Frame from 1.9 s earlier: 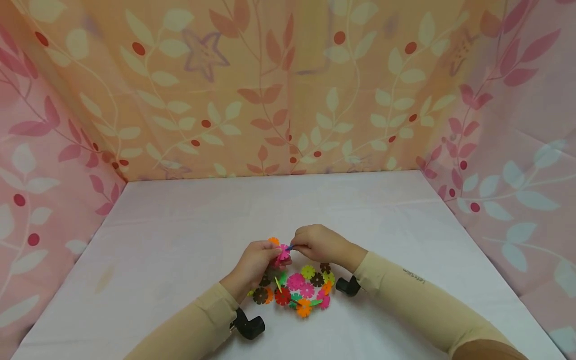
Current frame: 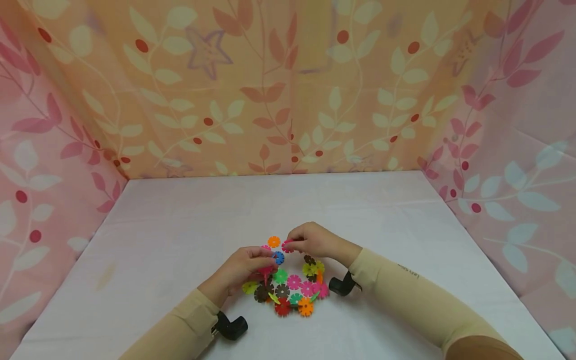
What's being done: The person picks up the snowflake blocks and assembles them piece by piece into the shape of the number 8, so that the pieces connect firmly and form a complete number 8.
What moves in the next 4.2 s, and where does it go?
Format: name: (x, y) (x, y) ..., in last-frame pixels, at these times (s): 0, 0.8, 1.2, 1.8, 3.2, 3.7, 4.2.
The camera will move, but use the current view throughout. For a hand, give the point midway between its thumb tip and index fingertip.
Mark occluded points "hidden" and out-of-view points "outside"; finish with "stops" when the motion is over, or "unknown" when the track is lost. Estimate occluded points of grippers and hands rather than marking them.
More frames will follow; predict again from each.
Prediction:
blue snowflake block: (279, 258) (281, 257) (281, 257) (281, 256) (292, 265) (295, 264) (280, 253)
pink snowflake block: (288, 246) (285, 247) (285, 248) (290, 248) (301, 257) (303, 256) (288, 246)
left hand: (274, 260) (279, 258) (281, 258) (283, 259) (297, 270) (303, 270) (287, 255)
right hand: (286, 253) (286, 250) (285, 251) (289, 255) (301, 266) (302, 265) (291, 249)

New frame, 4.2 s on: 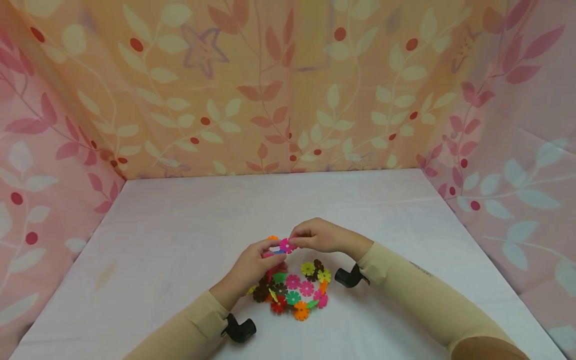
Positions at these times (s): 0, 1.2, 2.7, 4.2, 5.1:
multicolored snowflake block chain: (298, 287) (287, 284) (288, 285) (292, 291) (294, 287)
blue snowflake block: (278, 253) (261, 264) (267, 264) (270, 268) (270, 264)
pink snowflake block: (286, 246) (267, 254) (273, 255) (276, 259) (276, 255)
left hand: (285, 255) (266, 256) (273, 256) (276, 258) (277, 253)
right hand: (289, 249) (280, 261) (281, 253) (284, 256) (282, 251)

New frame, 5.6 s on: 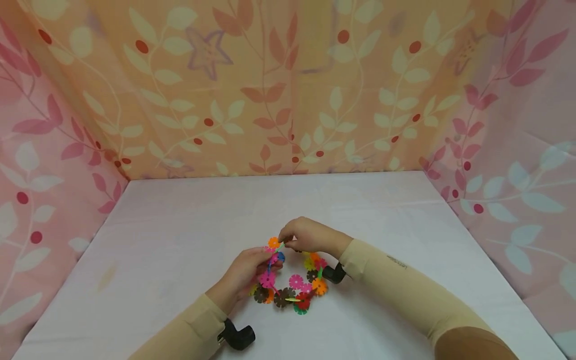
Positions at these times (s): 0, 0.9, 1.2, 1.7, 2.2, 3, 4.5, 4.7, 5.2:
multicolored snowflake block chain: (293, 279) (281, 287) (284, 286) (287, 283) (288, 282) (288, 281) (289, 280) (290, 281) (293, 283)
blue snowflake block: (269, 268) (258, 277) (255, 280) hidden hidden (262, 267) hidden hidden hidden
pink snowflake block: (274, 257) (257, 272) (259, 270) hidden hidden hidden (266, 254) (268, 256) (273, 260)
light green snowflake block: (281, 245) (269, 269) (269, 270) hidden hidden hidden (278, 252) (280, 254) (286, 256)
blue snowflake block: (280, 257) (277, 258) (286, 257) (282, 244) (284, 244) (284, 242) (287, 246) (290, 246) (298, 248)
left hand: (274, 258) (259, 268) (265, 266) (274, 259) (276, 257) (275, 254) (277, 259) (280, 261) (287, 262)
right hand: (280, 247) (274, 262) (283, 265) (280, 245) (281, 247) (282, 244) (286, 249) (288, 250) (297, 252)

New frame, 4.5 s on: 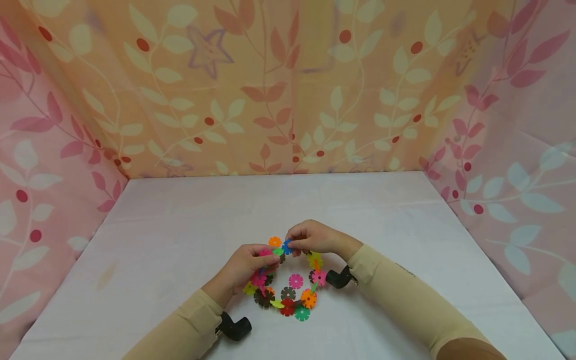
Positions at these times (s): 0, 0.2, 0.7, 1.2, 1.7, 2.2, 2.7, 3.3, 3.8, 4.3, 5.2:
multicolored snowflake block chain: (289, 280) (290, 281) (293, 283) (294, 282) (293, 281) (293, 281) (296, 278) (292, 278) (291, 283) (292, 284) (313, 269)
blue snowflake block: hidden hidden hidden hidden hidden hidden (271, 271) hidden hidden hidden (288, 259)
pink snowflake block: (266, 254) (268, 256) (273, 259) (273, 256) (273, 256) (272, 255) (273, 253) hidden hidden hidden (290, 248)
light green snowflake block: (278, 252) (280, 254) (286, 256) (286, 253) (285, 253) (285, 251) (285, 250) hidden hidden hidden (298, 243)
blue snowflake block: (287, 246) (291, 246) (299, 248) (298, 247) (298, 246) (295, 247) (292, 245) (286, 244) (281, 249) (283, 251) (306, 238)
left hand: (278, 258) (281, 260) (288, 262) (288, 259) (287, 259) (287, 259) (287, 257) (282, 253) (281, 253) (283, 252) (277, 271)
right hand: (286, 249) (289, 250) (298, 252) (299, 253) (299, 252) (296, 252) (292, 249) (303, 250) (296, 258) (292, 255) (315, 243)

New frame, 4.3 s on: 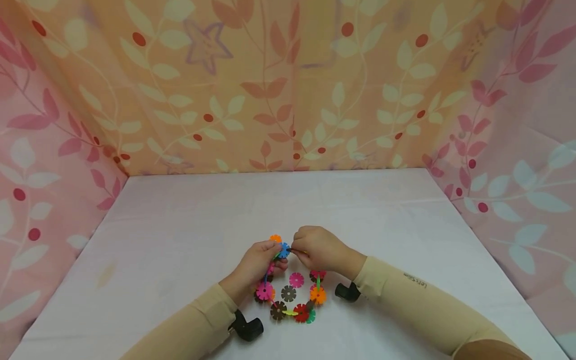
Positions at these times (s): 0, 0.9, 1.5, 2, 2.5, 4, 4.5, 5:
multicolored snowflake block chain: (292, 284) (313, 269) (325, 253) (313, 287) (305, 318) (306, 303) stops
blue snowflake block: hidden (288, 259) (299, 241) (285, 279) (276, 311) (284, 281) (281, 292) (281, 292)
pink snowflake block: hidden (291, 248) (302, 231) (287, 267) (276, 298) (291, 272) (286, 281) hidden
light green snowflake block: hidden (299, 243) (311, 226) (294, 260) (284, 291) hidden hidden hidden
blue snowflake block: (284, 250) (307, 238) (319, 222) (303, 255) (291, 285) hidden (303, 273) (303, 273)
teal snowflake block: (310, 315) (310, 315) (302, 294) (294, 274) (287, 257) stops
pink snowflake block: (297, 280) (297, 280) (295, 268) (294, 244) stops
left hand: (283, 251) (278, 270) (303, 315) (283, 273) (267, 309) (272, 284) (271, 272) (255, 277)
right hand: (293, 255) (316, 242) (328, 228) (313, 258) (301, 285) (301, 272) (292, 272) (272, 280)

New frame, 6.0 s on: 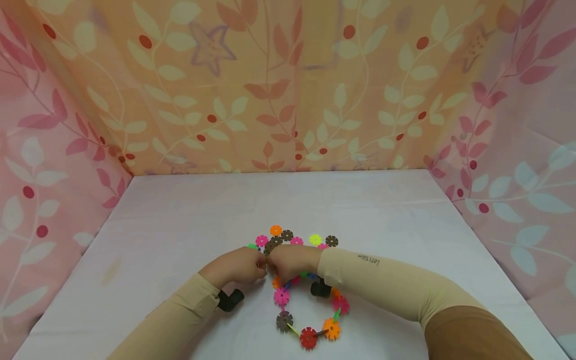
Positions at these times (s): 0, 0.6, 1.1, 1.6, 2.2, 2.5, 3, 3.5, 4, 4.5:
multicolored snowflake block chain: (311, 305) (311, 305) (312, 306) (306, 293) (305, 274) (305, 273) (305, 277) stops
pink snowflake block: hidden (295, 275) (295, 273) (292, 268) (291, 266) (291, 265) (290, 263) stops
light green snowflake block: hidden (304, 273) (305, 272) (303, 266) (300, 261) stops
blue snowflake block: hidden (313, 272) (314, 270) (312, 265) (309, 260) (309, 259) (307, 259) (307, 253) (308, 252) (311, 255)
left hand: (259, 276) (289, 316) (293, 325) (293, 308) (293, 286) (294, 283) (294, 296) (293, 304) (291, 301) (292, 298)
right hand: (279, 282) (303, 260) (317, 323) (314, 319) (323, 285) (320, 283) (316, 293) (307, 312) (308, 309) (306, 306)

